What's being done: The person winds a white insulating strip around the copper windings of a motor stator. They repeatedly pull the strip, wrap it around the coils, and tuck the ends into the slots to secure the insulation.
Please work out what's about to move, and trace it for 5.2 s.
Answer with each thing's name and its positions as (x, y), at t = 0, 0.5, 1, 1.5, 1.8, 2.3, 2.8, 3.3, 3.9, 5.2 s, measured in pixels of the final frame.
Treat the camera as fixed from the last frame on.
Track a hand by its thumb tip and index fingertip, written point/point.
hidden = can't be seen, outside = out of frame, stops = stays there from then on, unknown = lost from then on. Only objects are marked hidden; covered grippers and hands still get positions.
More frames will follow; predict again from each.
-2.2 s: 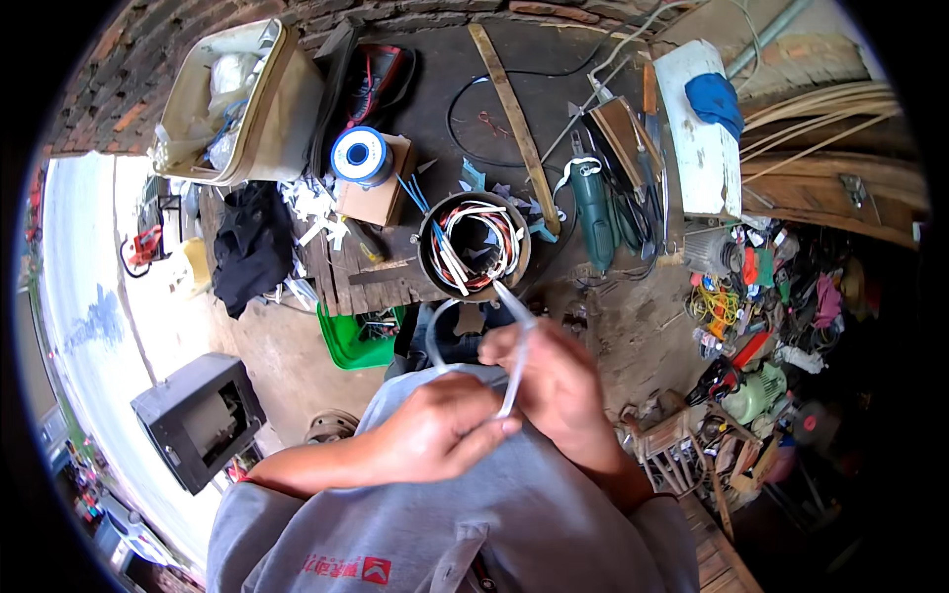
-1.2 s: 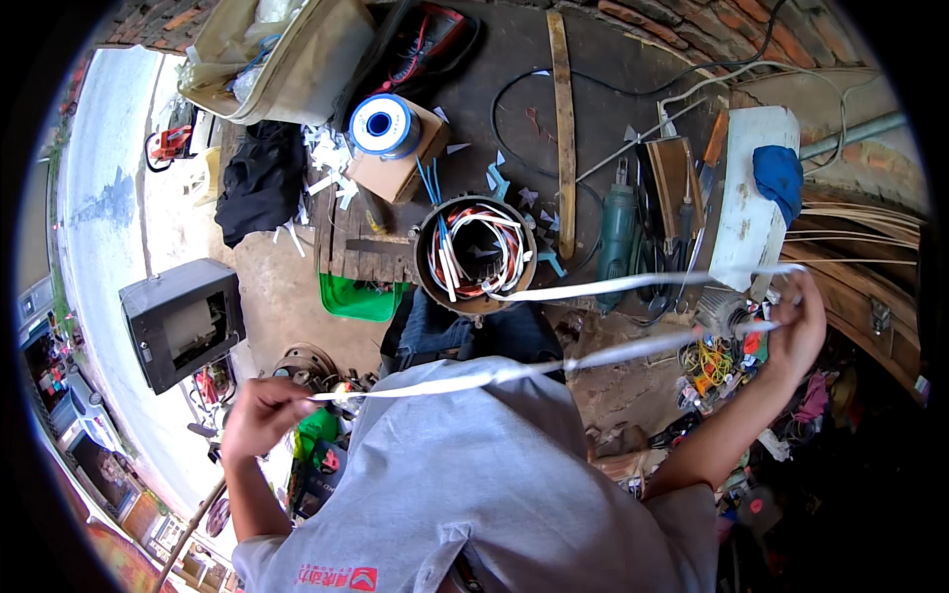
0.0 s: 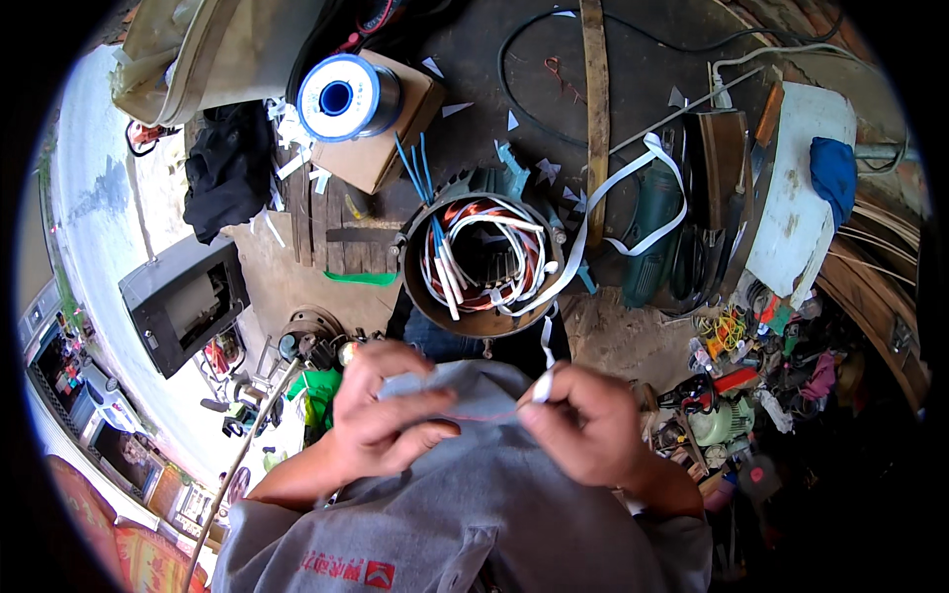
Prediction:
white insulating strip: (649, 151) (643, 152) (638, 156) (641, 162) (646, 164) (655, 167) (668, 192) (660, 181) (589, 266) (551, 428)
thin wire lacing needle: (477, 420) (360, 319) (351, 319) hidden hidden hidden hidden hidden hidden hidden
left hand: (460, 436)/(449, 396) (403, 382)/(400, 357) (402, 377)/(405, 359) (408, 379)/(412, 362) (412, 379)/(415, 364) (475, 277)/(474, 267) (466, 254)/(468, 244) (504, 153)/(487, 149) (535, 164)/(521, 152) (469, 198)/(482, 183)
right hand: (522, 412)/(532, 409) (568, 319)/(571, 348) (544, 315)/(544, 324) (538, 303)/(552, 312) (507, 329)/(526, 343) (481, 318)/(488, 336) (495, 336)/(505, 321) (556, 272)/(551, 252) (532, 323)/(518, 320) (548, 538)/(554, 536)

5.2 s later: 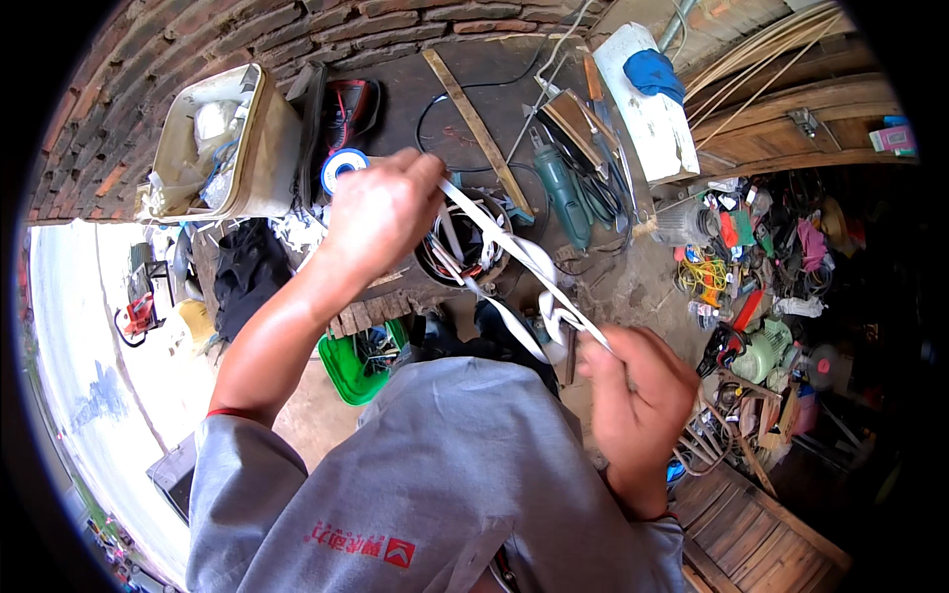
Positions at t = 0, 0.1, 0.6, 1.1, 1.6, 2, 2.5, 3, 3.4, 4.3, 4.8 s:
white insulating strip: (537, 267) (533, 266) (650, 387) (642, 444) (645, 397) (592, 341) (474, 281) (486, 276) (493, 271) (464, 207) (488, 207)
motor stator with copper windings: (463, 242) (463, 242) (463, 242) (463, 242) (463, 242) (463, 242) (463, 242) (463, 242) (462, 246) (443, 234) (443, 231)
left hand: (431, 192)/(434, 179) (433, 191)/(434, 176) (455, 234)/(456, 225) (453, 247)/(448, 245) (466, 247)/(465, 237) (457, 286)/(472, 273) (466, 263)/(470, 250) (412, 291)/(403, 239) (441, 302)/(405, 246) (466, 281)/(438, 265) (480, 266)/(475, 271)
right hand: (596, 343)/(598, 336) (629, 366)/(631, 360) (788, 587)/(778, 581) unknown

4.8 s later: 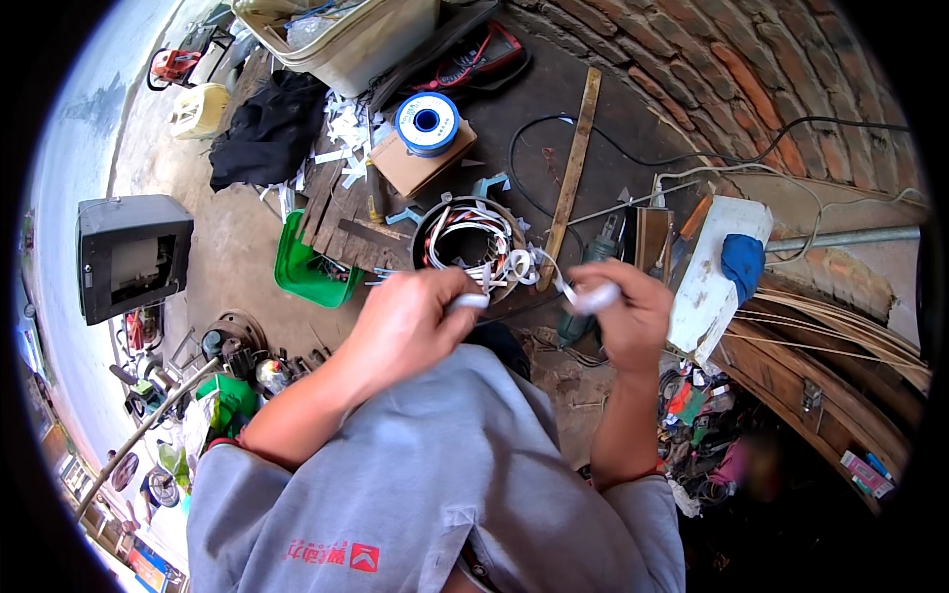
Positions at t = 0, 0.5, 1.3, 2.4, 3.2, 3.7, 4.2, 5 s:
white insulating strip: (526, 267) (572, 291) (511, 278) (522, 285) (502, 314) (512, 283) (513, 315) (509, 272)
left hand: (475, 307)/(467, 304) (481, 316)/(499, 302) (459, 314)/(480, 293) (478, 260)/(463, 260) (495, 326)/(492, 314) (475, 284)/(480, 258) (505, 328)/(497, 320) (489, 262)/(485, 257)
right hand: (589, 287)/(581, 278) (723, 333)/(716, 320) (541, 303)/(550, 297) (523, 309)/(526, 297) (510, 316)/(516, 323) (526, 278)/(521, 268) (514, 296)/(517, 318) (513, 244)/(514, 246)

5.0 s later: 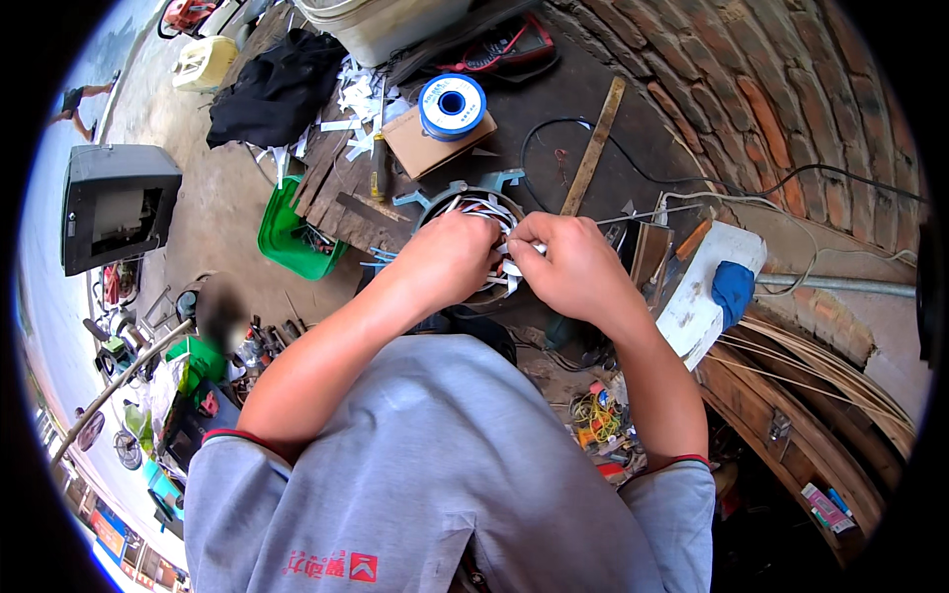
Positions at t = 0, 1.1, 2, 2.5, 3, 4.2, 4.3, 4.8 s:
white insulating strip: (510, 270) (507, 275) (505, 297) (506, 295) (506, 301) (516, 300) (516, 299) (521, 260)
left hand: (489, 257)/(486, 251) (486, 298)/(478, 276) (485, 311)/(489, 276) (485, 287)/(475, 288) (485, 288)/(498, 278) (486, 282)/(496, 271) (486, 280)/(495, 268) (485, 274)/(491, 265)
right hand: (520, 243)/(519, 245) (516, 251)/(514, 250) (517, 318)/(523, 320) (509, 316)/(516, 315) (508, 322)/(520, 323) (542, 318)/(550, 317) (541, 310)/(547, 312) (488, 307)/(521, 262)

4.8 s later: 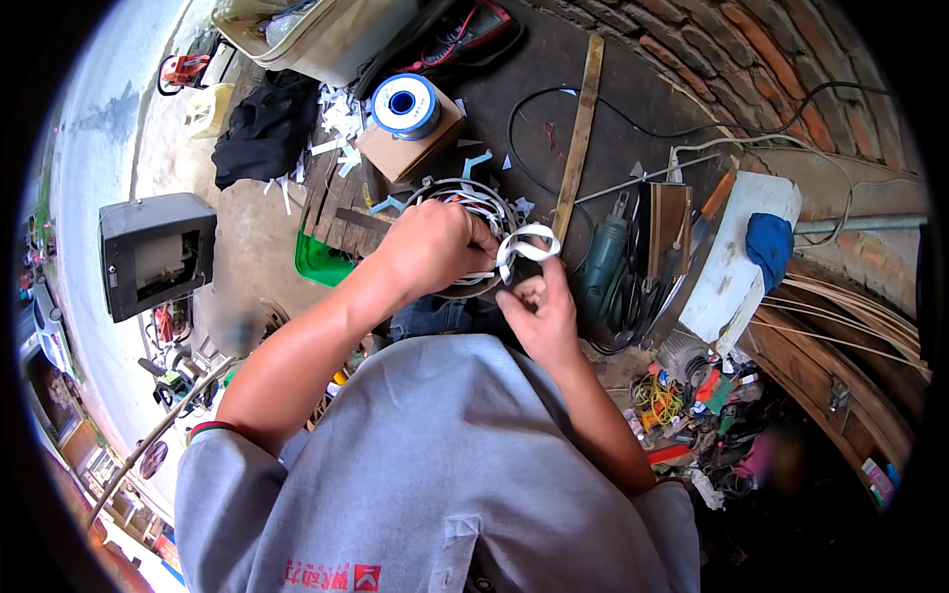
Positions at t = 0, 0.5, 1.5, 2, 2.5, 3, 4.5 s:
white insulating strip: (526, 243) (519, 234) (503, 271) (440, 350) (445, 304) (424, 320) (452, 318)
left hand: (483, 263)/(490, 253) (488, 258)/(491, 241) (488, 249)/(492, 229) (488, 250)/(496, 233) (486, 246)/(495, 229) (485, 241)/(481, 217) (490, 243)/(463, 240)
right hand: (498, 296)/(527, 246) (509, 278)/(512, 265) (470, 340)/(469, 335) (366, 441)/(370, 439) (421, 345)/(428, 345) (402, 354)/(408, 361) (453, 355)/(444, 348)

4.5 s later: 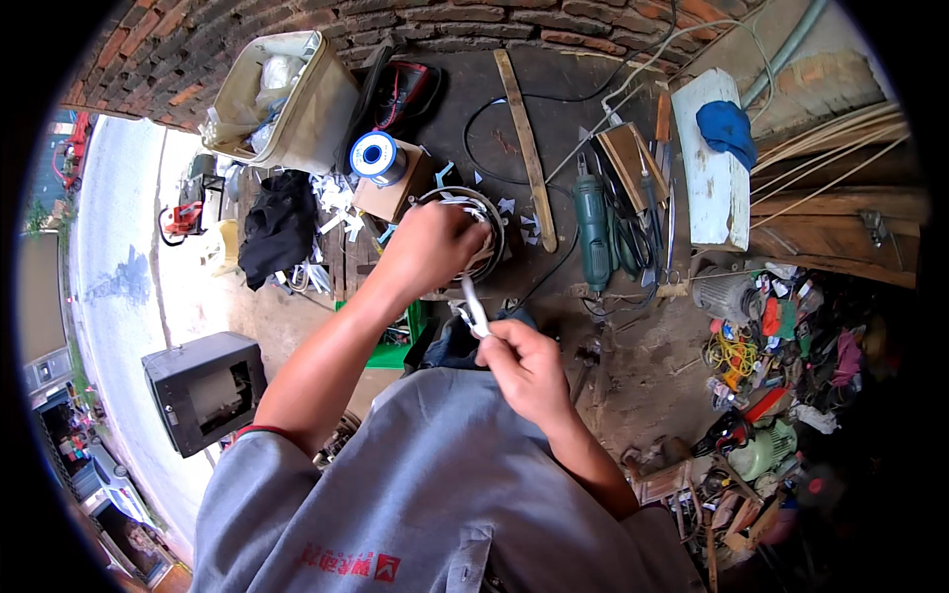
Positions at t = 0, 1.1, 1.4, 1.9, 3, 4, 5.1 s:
white insulating strip: (473, 308) (552, 222) (616, 263) (584, 220) (510, 187) (504, 193) (517, 200)
left hand: (481, 237)/(462, 248) (454, 406)/(457, 401) (399, 418)/(398, 418) (479, 407)/(473, 404) (506, 353)/(490, 339) (493, 370)/(472, 350) (481, 276)/(482, 277)
right hand: (486, 340)/(477, 338) (694, 224)/(647, 215) (773, 135)/(729, 116) (646, 159)/(645, 126) (535, 332)/(533, 321) (512, 205)/(534, 206) (508, 271)/(512, 271)

